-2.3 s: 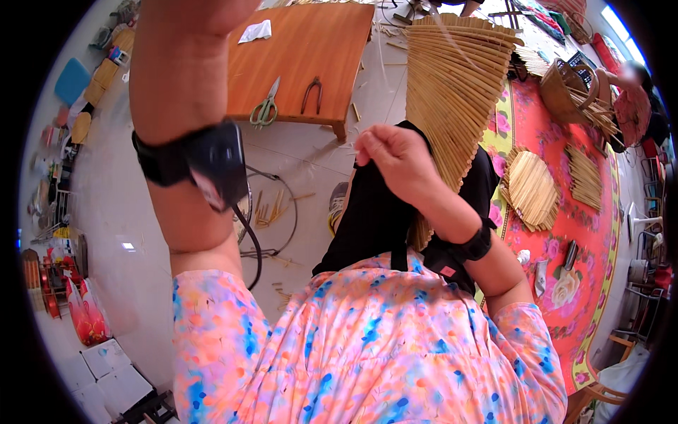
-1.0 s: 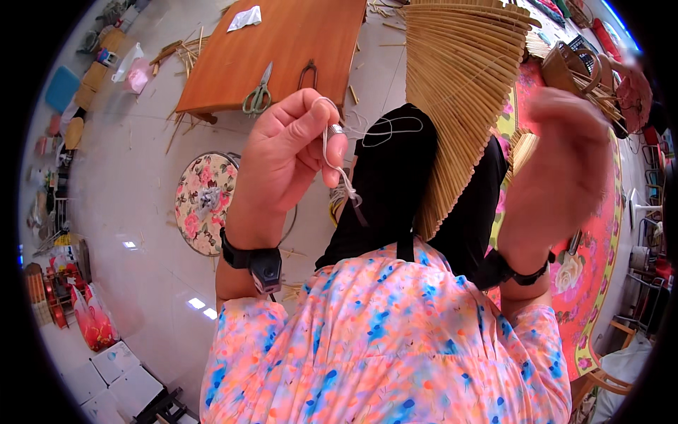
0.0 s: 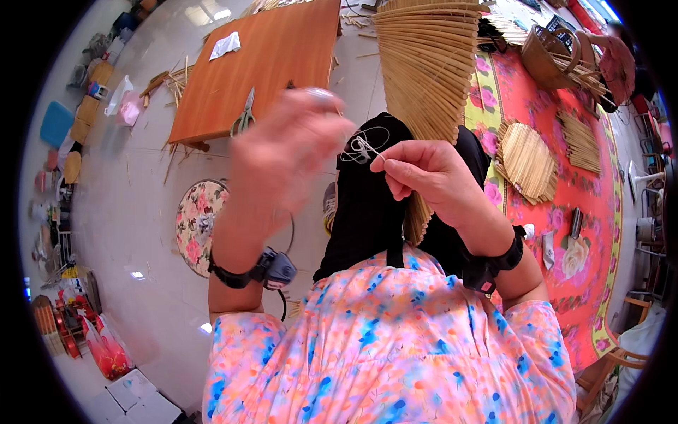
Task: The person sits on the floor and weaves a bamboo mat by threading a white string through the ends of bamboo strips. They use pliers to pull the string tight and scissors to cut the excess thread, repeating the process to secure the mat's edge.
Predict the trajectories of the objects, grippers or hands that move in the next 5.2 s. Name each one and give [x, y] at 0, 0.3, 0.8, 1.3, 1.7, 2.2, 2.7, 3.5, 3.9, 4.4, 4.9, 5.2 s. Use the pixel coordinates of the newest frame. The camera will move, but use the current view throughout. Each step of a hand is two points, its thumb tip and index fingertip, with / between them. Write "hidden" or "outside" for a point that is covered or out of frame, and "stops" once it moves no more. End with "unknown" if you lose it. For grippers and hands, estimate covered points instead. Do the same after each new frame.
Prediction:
large woven bamboo mat: [426, 85] [426, 85] [426, 85] [426, 85] [429, 79] [426, 59] [425, 50] [427, 46] [429, 49] stops
needle with white string: [362, 148] [380, 165] [275, 146] [214, 166] [331, 115] [439, 68] [439, 67] [439, 69] [430, 68] [435, 68] stops
left hand: [322, 130]/[331, 113] [355, 166]/[361, 157] [186, 89]/[197, 83] [64, 186]/[70, 177] [308, 78]/[314, 70] [412, 72]/[422, 65] [407, 73]/[416, 65] stops
right hand: [385, 159]/[374, 170] [386, 172]/[378, 174] [382, 189]/[377, 191] [486, 135]/[486, 114] [476, 86]/[479, 74] [468, 80]/[475, 78] [474, 85]/[478, 83] [468, 83]/[473, 79] [460, 82]/[469, 75] [466, 80]/[468, 83] [469, 80]/[470, 82] [461, 84]/[470, 77]

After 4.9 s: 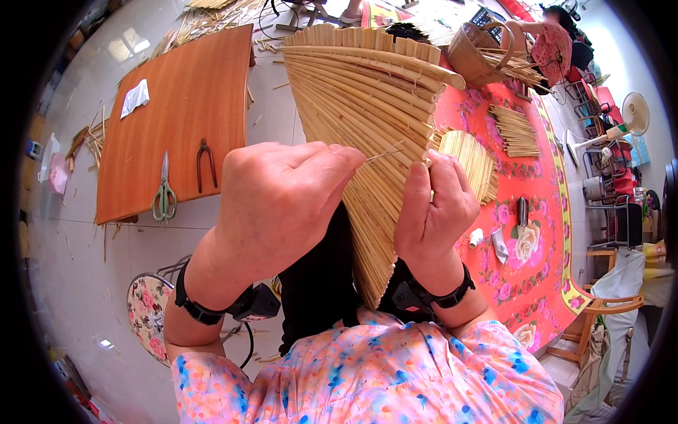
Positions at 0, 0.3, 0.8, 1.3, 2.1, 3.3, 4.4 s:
large woven bamboo mat: [371, 132] [372, 132] [372, 130] [374, 122] [373, 112] [356, 109] [364, 116]
needle with white string: [379, 155] [380, 155] [379, 155] [343, 162] [323, 163] hidden hidden
left hand: [335, 168]/[350, 158] [336, 167]/[350, 157] [336, 170]/[348, 162] [330, 162]/[341, 155] [329, 160]/[340, 153] [318, 160]/[324, 157] [316, 68]/[335, 5]
right hand: [422, 161]/[421, 156] [411, 163]/[421, 149] [412, 162]/[420, 150] [383, 171]/[403, 146] [381, 191]/[402, 160] [362, 200]/[395, 154] [358, 207]/[395, 151]

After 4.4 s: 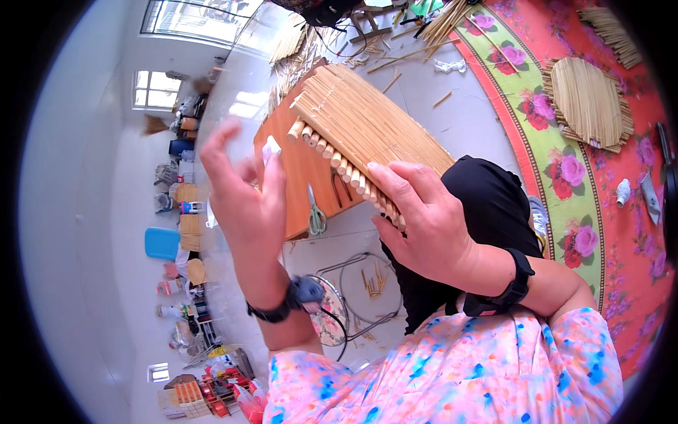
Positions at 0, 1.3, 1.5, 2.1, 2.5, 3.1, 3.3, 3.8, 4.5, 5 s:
large woven bamboo mat: [369, 132] [474, 91] [471, 118] [471, 154] [460, 143] [455, 150] [450, 153] [439, 143] [446, 127] [460, 144]
needle with white string: hidden [357, 279] [357, 279] [357, 279] [357, 279] [437, 259] [426, 259] [361, 272] [491, 258] [493, 271]
left hand: [283, 150]/[254, 121] [505, 213]/[484, 222] [516, 209]/[490, 221] [460, 267]/[447, 216] [416, 266]/[411, 234] [448, 246]/[442, 215] [418, 230]/[414, 226] [338, 275]/[336, 274] [569, 330]/[581, 308] [490, 240]/[431, 174]
right hand: [389, 209]/[377, 162] [517, 70]/[520, 66] [497, 86]/[506, 90] [473, 89]/[483, 94] [443, 63]/[452, 67] [442, 43]/[452, 52] [440, 41]/[450, 54] [438, 46]/[448, 56] [437, 82]/[448, 86] [449, 103]/[462, 111]

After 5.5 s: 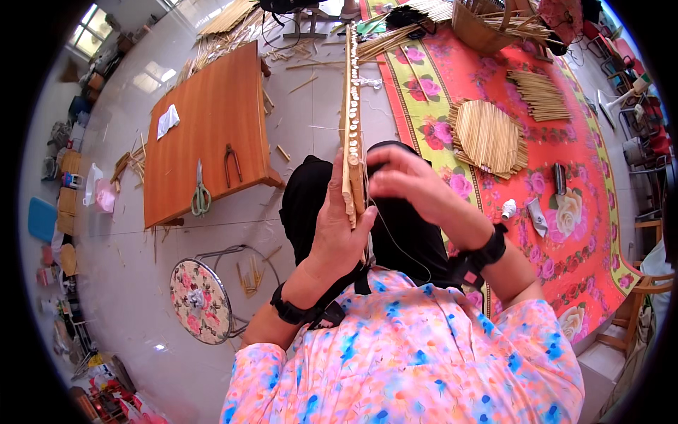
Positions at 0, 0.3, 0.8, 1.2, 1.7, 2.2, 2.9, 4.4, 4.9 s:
large woven bamboo mat: [354, 132] [343, 140] [332, 147] [340, 143] [361, 134] [359, 140] [357, 138] [352, 137] [352, 137]
dark red pliers: [231, 163] [231, 163] [231, 163] [231, 163] [231, 163] [235, 155] [334, 175] [257, 156] [234, 158]
needle with white string: [394, 238] [404, 182] [363, 175] [417, 180] [417, 180] [417, 180] [417, 180] [328, 146] [334, 140]
left hand: [368, 214]/[339, 157] [360, 219]/[326, 164] [348, 213]/[333, 184] [361, 217]/[330, 165] [372, 206]/[363, 158] [253, 164]/[237, 162] [350, 208]/[353, 207] [290, 186]/[286, 194] [250, 166]/[240, 164]
right hand: [379, 171]/[369, 163] [411, 182]/[398, 173] [365, 180]/[366, 182] [481, 107]/[480, 110] [379, 112]/[410, 124] [389, 151]/[410, 163] [384, 118]/[405, 131] [286, 114]/[292, 122] [301, 84]/[302, 96]

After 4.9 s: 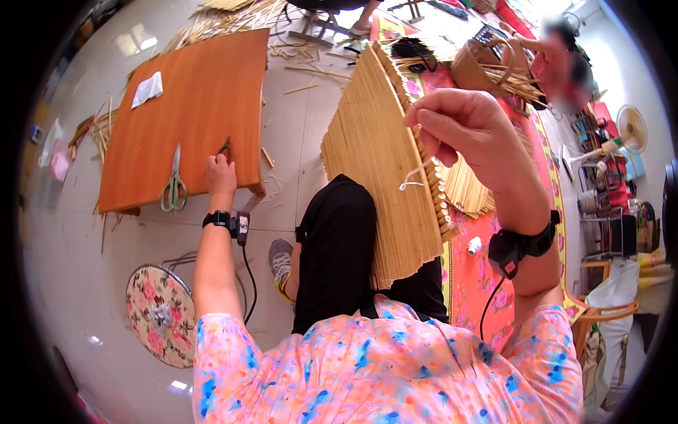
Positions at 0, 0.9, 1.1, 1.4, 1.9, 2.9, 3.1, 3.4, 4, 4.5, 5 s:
large woven bamboo mat: [390, 164] [390, 164] [397, 166] [393, 185] [393, 185] [393, 185] [393, 185] [393, 185] [393, 185] [393, 185] [391, 175]
needle with white string: [413, 177] [392, 185] [392, 185] [408, 197] [390, 206] [433, 247] [439, 197] [251, 147] [412, 179] [316, 175] [289, 209]
left hand: [236, 163]/[226, 158] [381, 178]/[383, 166] [401, 188]/[403, 175] [388, 182]/[381, 180] [353, 161]/[342, 166] [348, 154]/[339, 159] [336, 153]/[326, 157] [133, 158]/[132, 162] [400, 195]/[401, 181] [229, 161]/[229, 165] [361, 192]/[366, 172]
right hand: [421, 115]/[409, 125] [451, 178]/[440, 169] [422, 207]/[411, 195] [440, 214]/[433, 221] [419, 273]/[416, 278] [485, 333]/[456, 327] [544, 274]/[520, 257] [553, 188]/[564, 178] [428, 133]/[431, 146] [475, 164]/[470, 168] [405, 138]/[417, 137]

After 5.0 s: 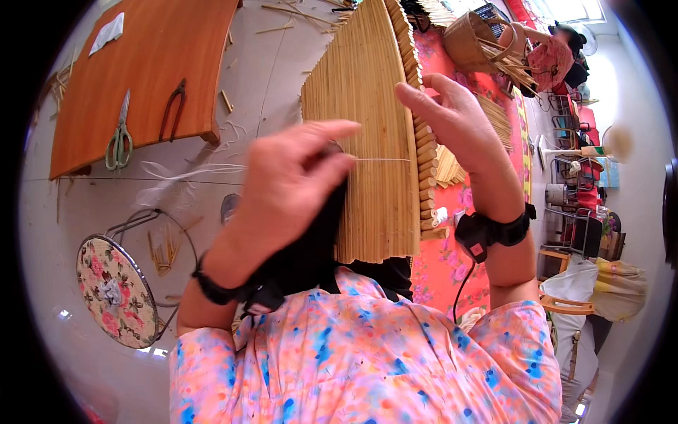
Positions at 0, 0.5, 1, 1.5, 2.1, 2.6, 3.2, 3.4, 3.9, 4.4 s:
large woven bamboo mat: [371, 132] [370, 149] [374, 167] [368, 161] [368, 156] [367, 155] [369, 156] [369, 155] [359, 153] [336, 158]
needle with white string: [238, 167] [349, 163] [358, 181] [333, 153] [388, 201] [391, 204] [321, 143] [327, 148] [350, 194] [319, 195]
left hand: [332, 151]/[341, 126] [329, 148]/[322, 154] [344, 137]/[346, 149] [301, 131]/[314, 135] [363, 206]/[378, 195] [365, 206]/[382, 197] [361, 208]/[373, 199] [366, 207]/[376, 199] [329, 201]/[331, 199] [308, 205]/[320, 199]
right hand: [397, 90]/[407, 92] [401, 153]/[411, 132] [398, 149]/[410, 147] [402, 149]/[408, 144] [427, 235]/[417, 191] [429, 257]/[417, 196] [422, 274]/[405, 209] [415, 270]/[395, 209] [385, 261]/[383, 198] [366, 257]/[376, 196]

